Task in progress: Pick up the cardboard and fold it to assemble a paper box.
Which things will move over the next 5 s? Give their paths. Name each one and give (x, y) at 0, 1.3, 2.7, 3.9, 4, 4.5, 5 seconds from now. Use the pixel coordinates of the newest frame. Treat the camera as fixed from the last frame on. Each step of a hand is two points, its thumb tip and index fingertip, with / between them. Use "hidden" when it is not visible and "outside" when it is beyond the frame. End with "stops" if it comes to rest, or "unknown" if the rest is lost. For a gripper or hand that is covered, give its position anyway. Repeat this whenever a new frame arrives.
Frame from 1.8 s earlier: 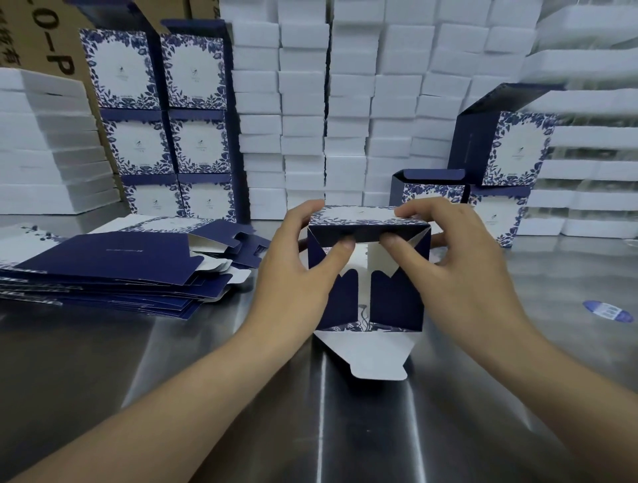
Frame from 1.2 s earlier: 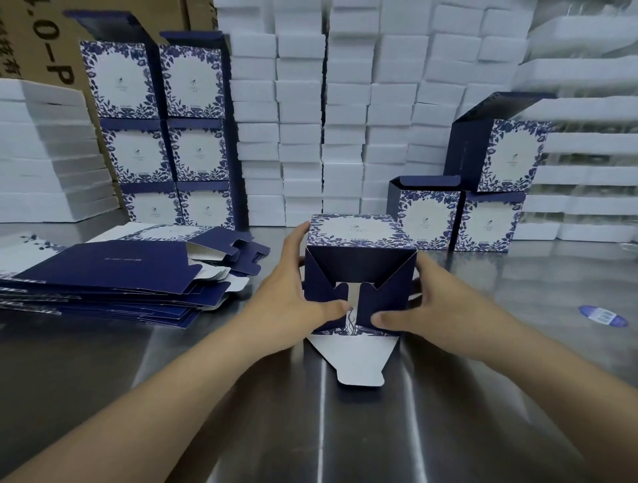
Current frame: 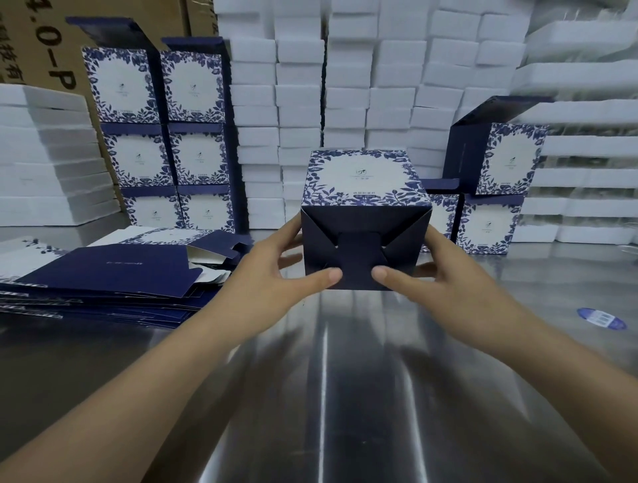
navy floral paper box: (364, 219) (357, 210) (363, 185) (369, 181) (373, 180) (368, 182) (363, 183)
left hand: (339, 269)/(332, 222) (339, 255)/(319, 230) (355, 263)/(348, 266) (344, 265)/(341, 268) (342, 266)/(340, 268) (337, 267)/(335, 270) (329, 263)/(326, 266)
right hand: (373, 267)/(379, 223) (348, 286)/(340, 294) (374, 269)/(380, 274) (378, 266)/(381, 274) (376, 265)/(377, 272) (372, 263)/(372, 266) (378, 264)/(382, 275)

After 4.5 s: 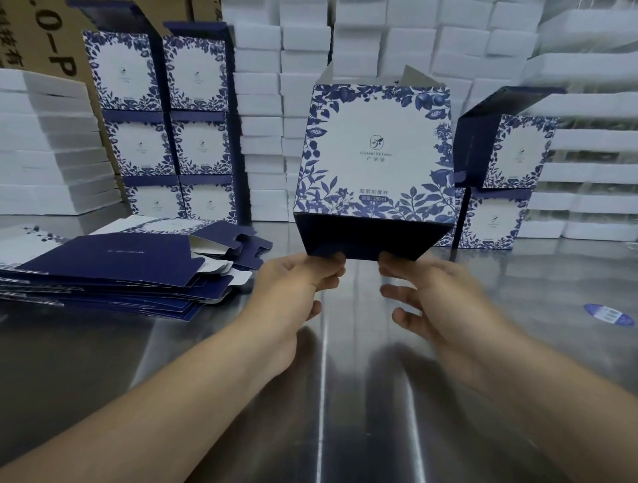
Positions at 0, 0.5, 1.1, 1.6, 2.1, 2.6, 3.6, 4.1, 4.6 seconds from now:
navy floral paper box: (376, 171) (370, 172) (375, 182) (354, 251) (361, 267) (362, 269) (354, 256) (344, 207) (357, 228)
left hand: (342, 258)/(340, 261) (333, 254)/(330, 258) (334, 256)/(333, 260) (336, 268)/(318, 235) (318, 270)/(339, 262) (343, 247)/(333, 243) (350, 251)/(340, 236) (279, 175)/(281, 170) (314, 224)/(321, 233)
right hand: (378, 254)/(378, 257) (384, 255)/(388, 267) (392, 253)/(402, 250) (391, 258)/(389, 247) (396, 266)/(396, 253) (385, 250)/(397, 261) (378, 255)/(375, 242) (435, 261)/(418, 206) (401, 224)/(408, 212)

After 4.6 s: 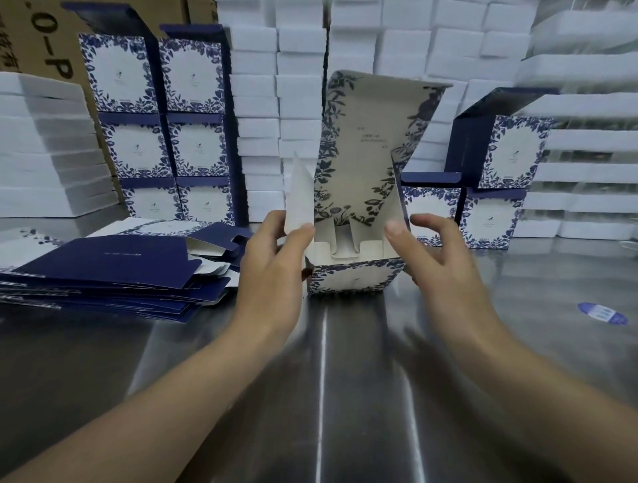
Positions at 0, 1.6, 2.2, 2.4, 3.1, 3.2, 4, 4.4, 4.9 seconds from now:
navy floral paper box: (352, 229) (440, 264) (391, 253) (386, 254) (372, 255) (361, 234) (374, 196) (378, 204) (363, 196)
left hand: (310, 226)/(317, 234) (385, 260)/(408, 261) (373, 233)/(380, 195) (373, 234)/(334, 178) (327, 231)/(329, 218) (313, 225)/(316, 220) (337, 240)/(352, 256) (337, 246)/(339, 289) (320, 237)/(321, 277)
right hand: (395, 225)/(402, 213) (400, 285)/(399, 294) (399, 204)/(368, 214) (407, 205)/(359, 224) (367, 255)/(364, 260) (362, 262)/(353, 240) (356, 251)/(344, 279) (350, 252)/(336, 284) (371, 248)/(361, 285)

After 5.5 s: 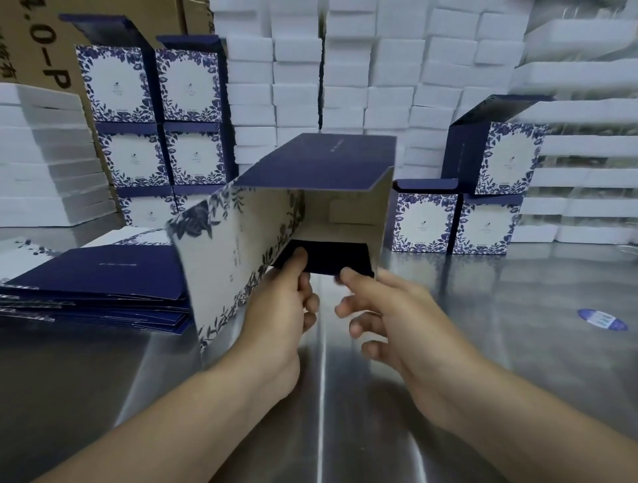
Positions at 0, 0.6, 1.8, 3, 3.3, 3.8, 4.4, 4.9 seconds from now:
navy floral paper box: (329, 204) (355, 254) (372, 211) (387, 201) (377, 201) (331, 210) (349, 234) (357, 269)
left hand: (307, 252)/(302, 283) (302, 266)/(303, 290) (355, 248)/(330, 284) (354, 259)/(343, 304) (336, 264)/(334, 304) (334, 267)/(330, 285) (299, 228)/(301, 259) (314, 220)/(329, 233)
right hand: (339, 278)/(333, 290) (376, 232)/(385, 190) (376, 248)/(377, 273) (385, 263)/(385, 292) (375, 266)/(383, 291) (364, 272)/(361, 302) (370, 262)/(377, 208) (414, 219)/(400, 238)

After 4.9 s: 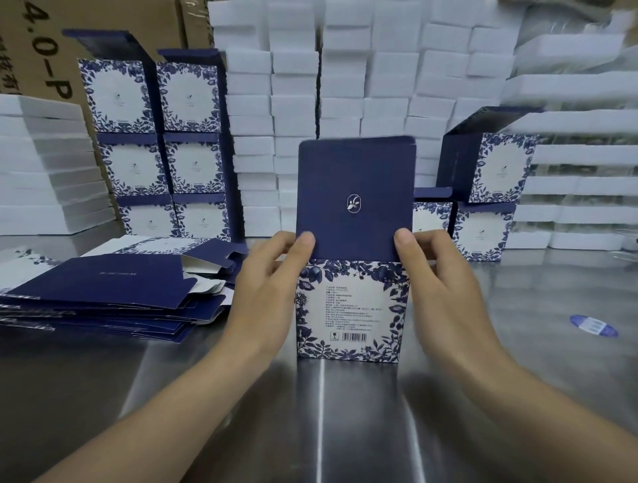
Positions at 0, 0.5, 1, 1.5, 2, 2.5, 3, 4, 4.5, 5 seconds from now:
navy floral paper box: (352, 279) (348, 293) (346, 294) (348, 285) (346, 273) stops
left hand: (310, 231)/(325, 243) (328, 249)/(339, 248) (352, 260)/(355, 253) (321, 256)/(323, 244) (305, 244)/(310, 222) (322, 275)/(325, 233) (340, 272)/(344, 257) (333, 266)/(333, 254) (334, 271)/(331, 289) (333, 270)/(330, 289)
right hand: (407, 230)/(394, 248) (381, 249)/(374, 256) (365, 262)/(361, 256) (384, 263)/(383, 255) (396, 249)/(394, 229) (384, 287)/(374, 234) (370, 273)/(367, 262) (384, 269)/(376, 253) (377, 269)/(378, 291) (381, 263)/(377, 292)

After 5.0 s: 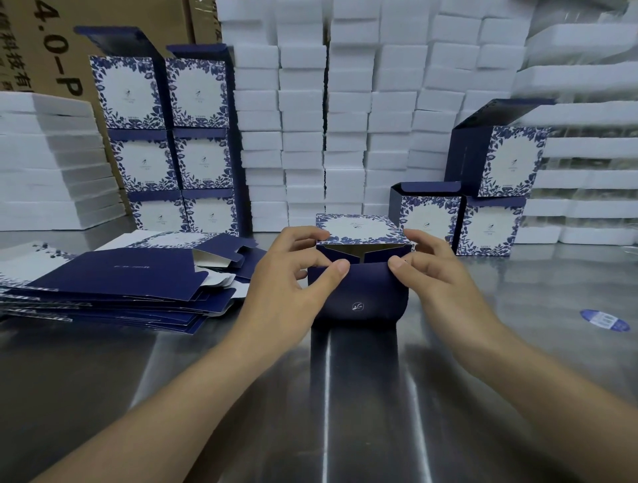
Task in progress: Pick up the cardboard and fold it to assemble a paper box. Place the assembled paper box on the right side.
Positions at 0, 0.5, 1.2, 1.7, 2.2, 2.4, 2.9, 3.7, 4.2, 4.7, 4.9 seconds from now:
navy floral paper box: (360, 270) (360, 268) (349, 270) (326, 262) (362, 250) (364, 258) (366, 229) (378, 211) stops
flat navy cardboard box blank: (117, 272) (117, 272) (117, 272) (117, 272) (117, 272) (117, 272) (117, 272) (117, 272) (108, 265) (90, 260) (124, 205)
left hand: (343, 263)/(340, 282) (346, 262)/(341, 256) (319, 250)/(309, 229) (293, 227)/(299, 194) (371, 258)/(361, 221) (356, 242)/(344, 222) (354, 205)/(348, 199) (361, 193)/(345, 169) (232, 255)/(186, 229) (191, 242)/(155, 219) (170, 184)/(148, 185)
right hand: (391, 257)/(387, 285) (398, 255)/(392, 261) (403, 263)/(390, 241) (362, 289)/(361, 243) (351, 306)/(367, 225) (366, 293)/(392, 214) (413, 291)/(421, 237) (410, 296)/(409, 248) (411, 301)/(408, 260) (406, 303)/(402, 268) (408, 304)/(399, 272)

